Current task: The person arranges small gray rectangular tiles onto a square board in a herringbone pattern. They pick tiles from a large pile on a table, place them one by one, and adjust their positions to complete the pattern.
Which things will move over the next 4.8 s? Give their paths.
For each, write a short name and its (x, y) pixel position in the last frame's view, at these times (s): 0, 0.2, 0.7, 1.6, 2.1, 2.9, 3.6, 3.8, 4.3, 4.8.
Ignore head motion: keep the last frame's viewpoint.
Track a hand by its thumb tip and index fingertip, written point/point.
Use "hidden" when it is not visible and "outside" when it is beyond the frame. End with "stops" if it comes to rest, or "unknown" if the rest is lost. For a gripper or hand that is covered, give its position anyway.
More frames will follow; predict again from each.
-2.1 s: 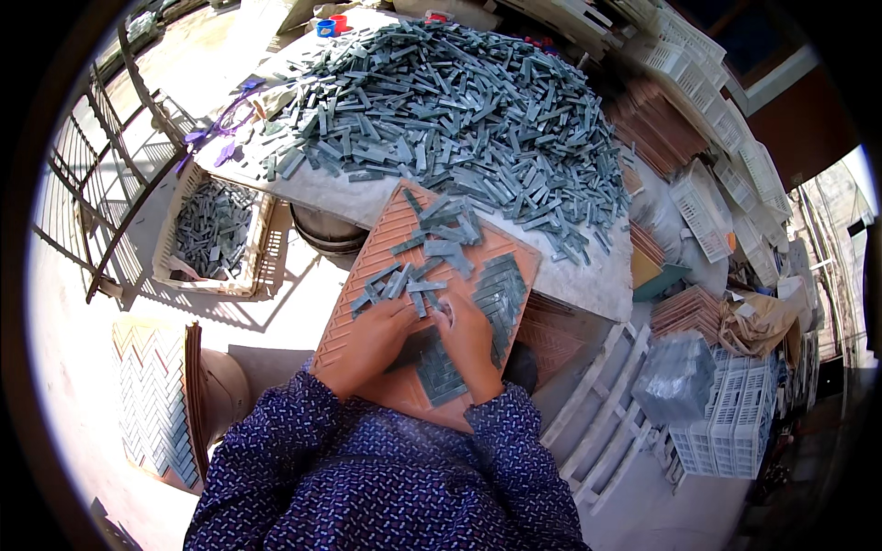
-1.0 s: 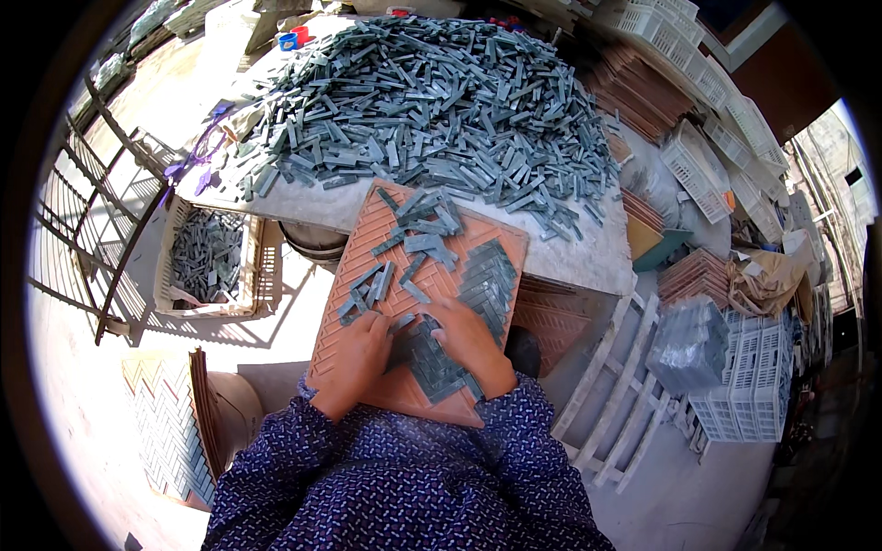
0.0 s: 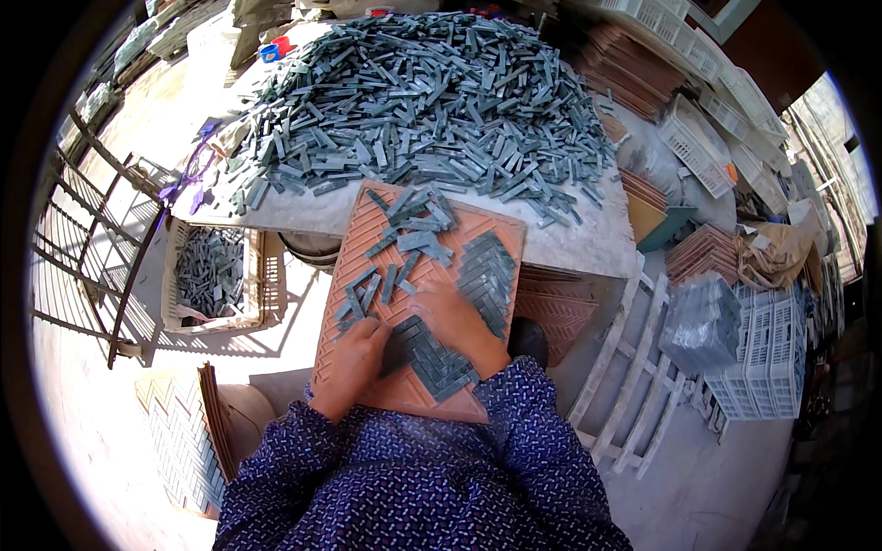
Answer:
gray rectangular tile: (409, 288) (412, 288) (434, 293) (433, 307) (430, 308) hidden hidden hidden hidden hidden
gray rectangular tile: (408, 267) (408, 267) (408, 267) (408, 267) (408, 267) (428, 292) (415, 298) (415, 297) hidden hidden
gray rectangular tile: (389, 284) (389, 284) (389, 284) (389, 284) (389, 284) (404, 317) (407, 311) hidden hidden hidden
left hand: (380, 344)/(388, 330) (384, 347)/(392, 333) (391, 341)/(398, 329) (395, 343)/(398, 329) (393, 333)/(394, 326) (393, 332)/(389, 322) (397, 326)/(398, 313) (400, 327)/(399, 311) (435, 364)/(414, 301) (436, 372)/(408, 312)
right hand: (416, 309)/(416, 302) (419, 297)/(419, 282) (436, 296)/(429, 278) (440, 314)/(429, 294) (445, 313)/(441, 307) (440, 294)/(436, 287) (426, 294)/(427, 287) (442, 274)/(444, 269) (442, 262)/(449, 245) (448, 285)/(442, 267)

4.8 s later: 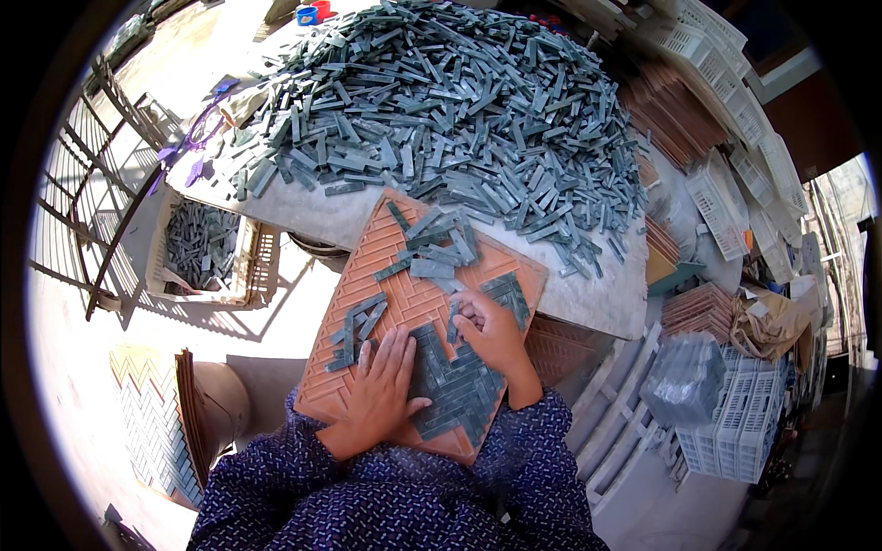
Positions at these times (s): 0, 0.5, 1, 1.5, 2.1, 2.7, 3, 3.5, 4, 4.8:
gray rectangular tile: (451, 287) (454, 288) (454, 286) (445, 315) hidden hidden hidden hidden hidden hidden
gray rectangular tile: hidden hidden hidden hidden hidden (397, 296) (398, 296) (398, 295) (411, 283) (411, 283)
left hand: (426, 404)/(409, 341) (427, 400)/(413, 338) (424, 283)/(427, 256) (426, 306)/(437, 285) (436, 304)/(431, 287) (403, 331)/(407, 318) (394, 321)/(403, 304) (395, 337)/(402, 321) (396, 327)/(405, 318) (395, 319)/(396, 311)
right hand: (456, 320)/(452, 299) (450, 336)/(442, 316) (460, 294)/(463, 270) (446, 327)/(452, 316) (455, 324)/(449, 303) (430, 327)/(426, 310) (430, 323)/(431, 310) (408, 305)/(410, 291) (463, 333)/(463, 320) (464, 326)/(470, 312)

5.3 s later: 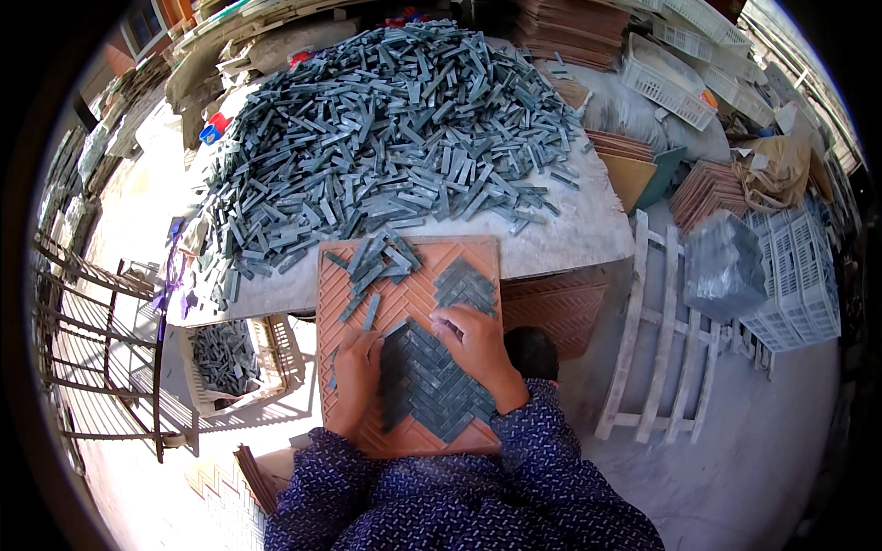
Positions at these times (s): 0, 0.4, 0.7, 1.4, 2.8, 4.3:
left hand: (378, 342)/(376, 334) (382, 332)/(380, 329) (379, 321)/(369, 315) (376, 323)/(376, 316) (410, 339)/(412, 323) (435, 350)/(434, 321)
right hand: (436, 325)/(436, 315) (436, 325)/(436, 316) (440, 324)/(440, 314) (446, 322)/(444, 313) (427, 340)/(427, 326) (446, 305)/(448, 291)

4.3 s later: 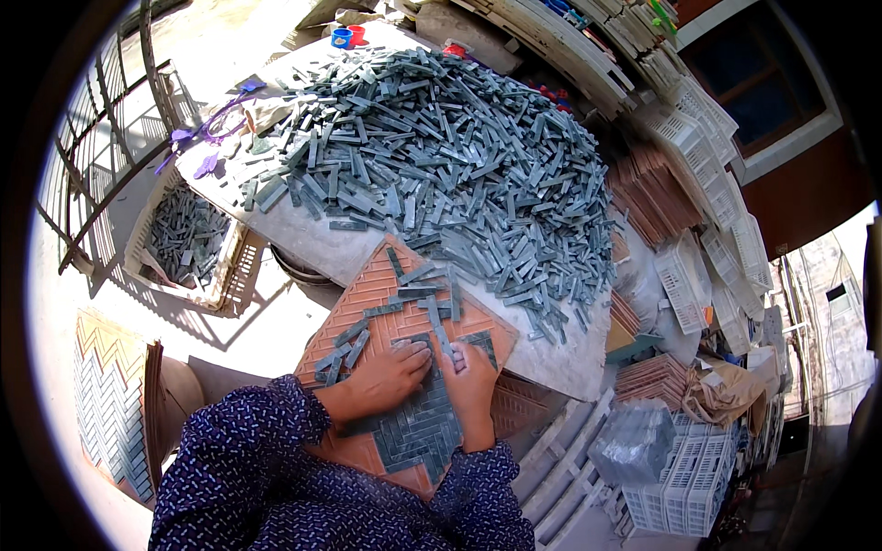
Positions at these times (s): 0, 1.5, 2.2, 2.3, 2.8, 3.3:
left hand: (413, 386)/(429, 362) (407, 336)/(408, 325) (392, 328)/(398, 320) (393, 324)/(398, 317) (415, 320)/(420, 306) (428, 298)/(427, 291)
right hand: (445, 356)/(454, 346) (438, 372)/(446, 361) (435, 377)/(441, 368) (437, 377)/(442, 369) (449, 345)/(456, 338) (451, 321)/(461, 314)

